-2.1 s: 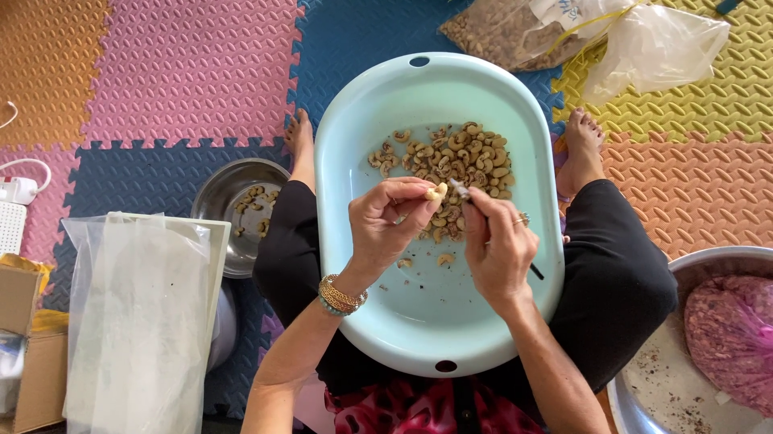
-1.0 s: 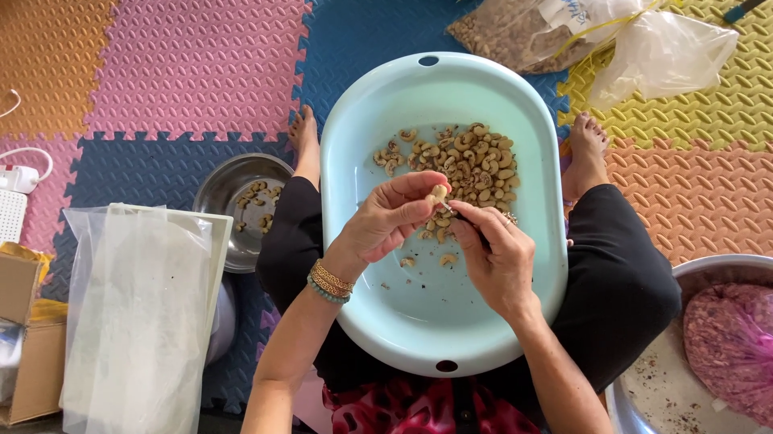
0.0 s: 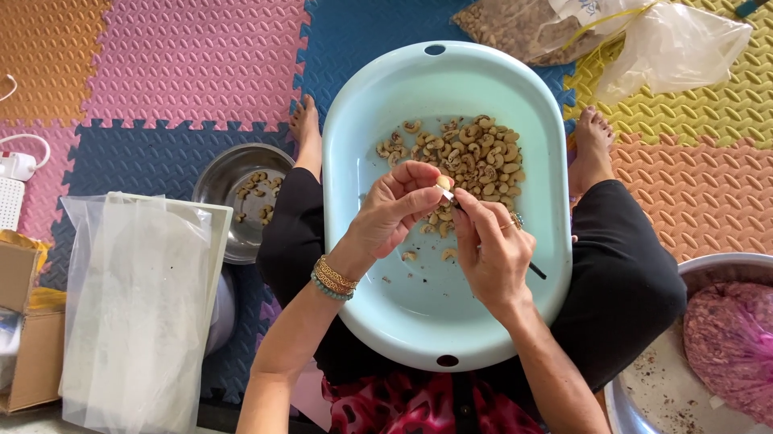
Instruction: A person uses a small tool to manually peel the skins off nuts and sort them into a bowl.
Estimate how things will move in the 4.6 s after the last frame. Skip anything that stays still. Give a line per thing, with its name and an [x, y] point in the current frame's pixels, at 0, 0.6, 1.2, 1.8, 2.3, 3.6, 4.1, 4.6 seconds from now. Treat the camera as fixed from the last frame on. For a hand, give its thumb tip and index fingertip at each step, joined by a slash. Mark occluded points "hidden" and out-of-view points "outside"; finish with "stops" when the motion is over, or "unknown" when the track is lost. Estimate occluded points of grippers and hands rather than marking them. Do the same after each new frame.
small black-handled peeling knife: [472, 221] [473, 219] [480, 206] [495, 196] [506, 189] [689, 299] [483, 220] [481, 227]
curved cashew nut: hidden hidden hidden hidden hidden [432, 130] [443, 192] [446, 196]
left hand: [434, 190]/[435, 171] [433, 185]/[438, 169] [439, 189]/[440, 176] [248, 188]/[236, 182] [395, 120]/[402, 109] [434, 146]/[436, 130] [442, 217]/[452, 179] [447, 223]/[453, 185]
right hand: [461, 209]/[457, 194] [458, 207]/[454, 190] [474, 193]/[469, 176] [489, 192]/[487, 176] [503, 191]/[501, 176] [639, 293]/[664, 306] [475, 213]/[465, 202] [467, 219]/[458, 210]

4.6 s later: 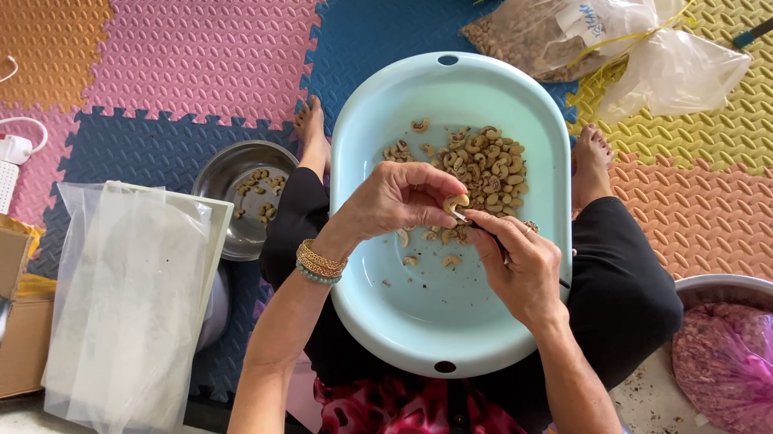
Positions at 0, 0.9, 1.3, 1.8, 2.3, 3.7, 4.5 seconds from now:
small black-handled peeling knife: [488, 234] [495, 225] [485, 227] [496, 227] [501, 237] [498, 230] [503, 226]
left hand: [454, 228]/[463, 191] [458, 226]/[461, 192] [454, 219]/[464, 187] [450, 211]/[464, 187] [458, 225]/[465, 190] [457, 208]/[451, 186] [457, 201]/[434, 182]
right hand: [474, 226]/[467, 216] [483, 216]/[478, 203] [477, 220]/[472, 209] [489, 225]/[493, 211] [484, 222]/[483, 215] [482, 219]/[479, 210] [488, 213]/[490, 206]

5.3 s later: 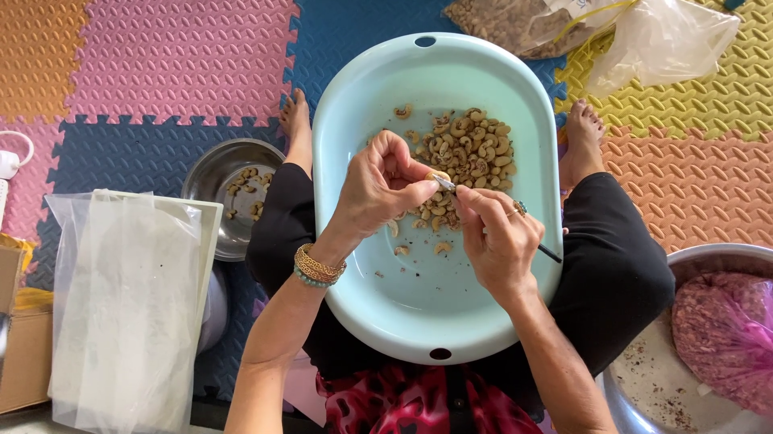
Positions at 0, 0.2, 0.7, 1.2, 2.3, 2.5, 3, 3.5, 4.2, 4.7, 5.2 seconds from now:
small black-handled peeling knife: [478, 205] [490, 198] [479, 208] [483, 204] [492, 200] [494, 204] [487, 207] [477, 212] [474, 213] [482, 208] [477, 212]
curved cashew nut: [438, 178] [441, 182] [438, 177] [436, 179] [454, 191] [457, 188] [451, 196] [441, 185] [443, 179] [442, 186] [439, 179]
left hand: [438, 187]/[412, 168] [439, 190]/[414, 170] [438, 185]/[409, 168] [435, 185]/[409, 164] [444, 187]/[456, 181] [448, 192]/[458, 177] [454, 216]/[462, 181] [442, 206]/[445, 167] [440, 197]/[440, 168] stops
right hand: [461, 197]/[458, 190] [475, 189]/[473, 182] [462, 198]/[460, 191] [471, 195]/[468, 189] [466, 190]/[464, 183] [468, 188]/[465, 183] [457, 193]/[458, 191] [465, 204]/[458, 193] [463, 203]/[451, 192] [469, 199]/[460, 185] [463, 203]/[452, 194]

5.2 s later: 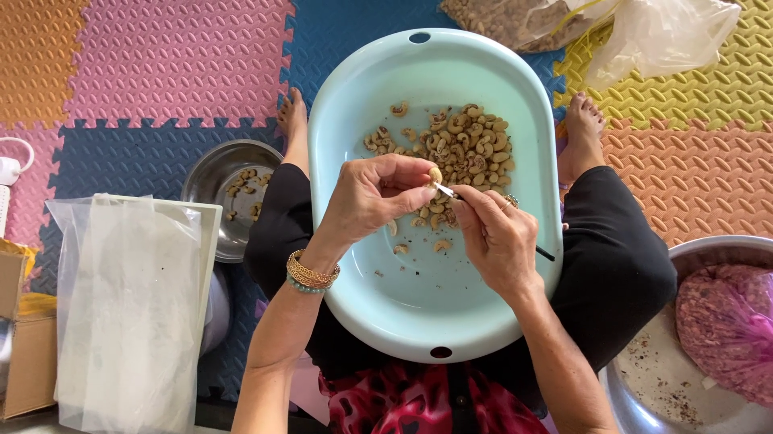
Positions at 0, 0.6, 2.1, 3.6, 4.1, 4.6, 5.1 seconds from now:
small black-handled peeling knife: [473, 209] [483, 205] [510, 187] [485, 200] [482, 195] [472, 198] [474, 201]
curved cashew nut: [435, 176] [435, 187] [238, 114] hidden hidden hidden hidden
left hand: [433, 195]/[434, 170] [432, 199]/[434, 174] [253, 127]/[246, 114] [452, 176]/[449, 169] [442, 175]/[442, 162] [448, 179]/[443, 166] [447, 179]/[443, 168]
right hand: [460, 200]/[449, 190] [466, 196]/[456, 182] [504, 184]/[495, 171] [459, 188]/[464, 177] [476, 189]/[467, 176] [467, 195]/[460, 182] [468, 196]/[461, 183]

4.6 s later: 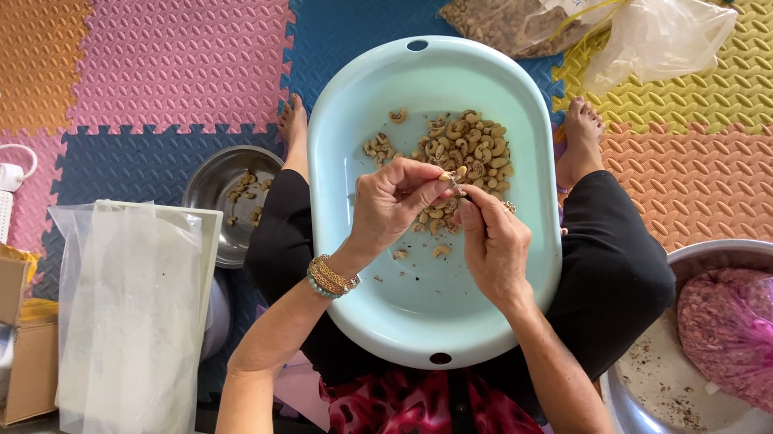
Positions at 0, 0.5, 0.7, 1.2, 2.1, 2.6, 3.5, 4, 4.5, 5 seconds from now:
small black-handled peeling knife: [472, 205] [474, 208] [474, 209] [476, 213] [475, 214] [488, 202] [474, 213] [483, 205] [471, 217] [471, 215]
cashew nut with skin patches: [454, 175] [454, 173] [452, 174] [452, 176] [449, 174] [449, 185] [440, 177] stops
left hand: [448, 186]/[443, 173] [447, 186]/[443, 175] [444, 186]/[442, 177] [441, 190]/[441, 179] [441, 189]/[439, 178] [442, 196]/[440, 186] [438, 188]/[435, 179] [435, 195]/[432, 187] stops
right hand: [467, 202]/[460, 189] [468, 203]/[461, 189] [467, 203]/[460, 189] [468, 203]/[460, 188] [465, 202]/[455, 191] [476, 192]/[469, 175] [464, 202]/[455, 186] [472, 198]/[461, 185] [460, 206]/[451, 192] [462, 205]/[452, 193]

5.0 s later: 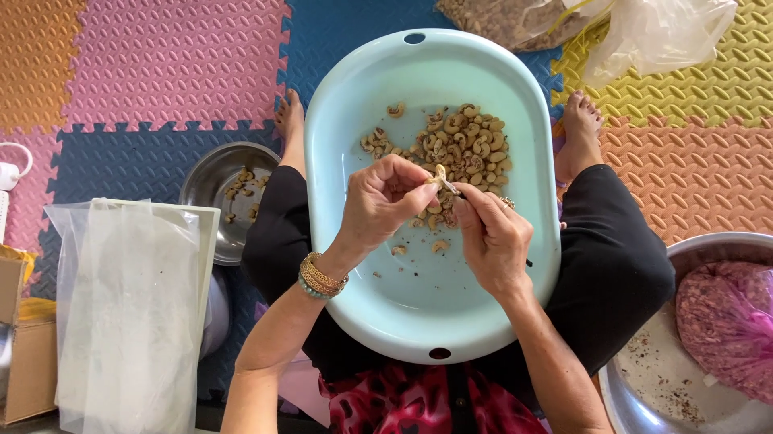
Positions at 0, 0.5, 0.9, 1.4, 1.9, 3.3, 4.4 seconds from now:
left hand: [435, 190]/[431, 183] [439, 196]/[435, 188] [436, 193]/[432, 185] [432, 197]/[429, 187] [429, 195]/[425, 185] [425, 201]/[424, 188] [425, 203]/[423, 190]

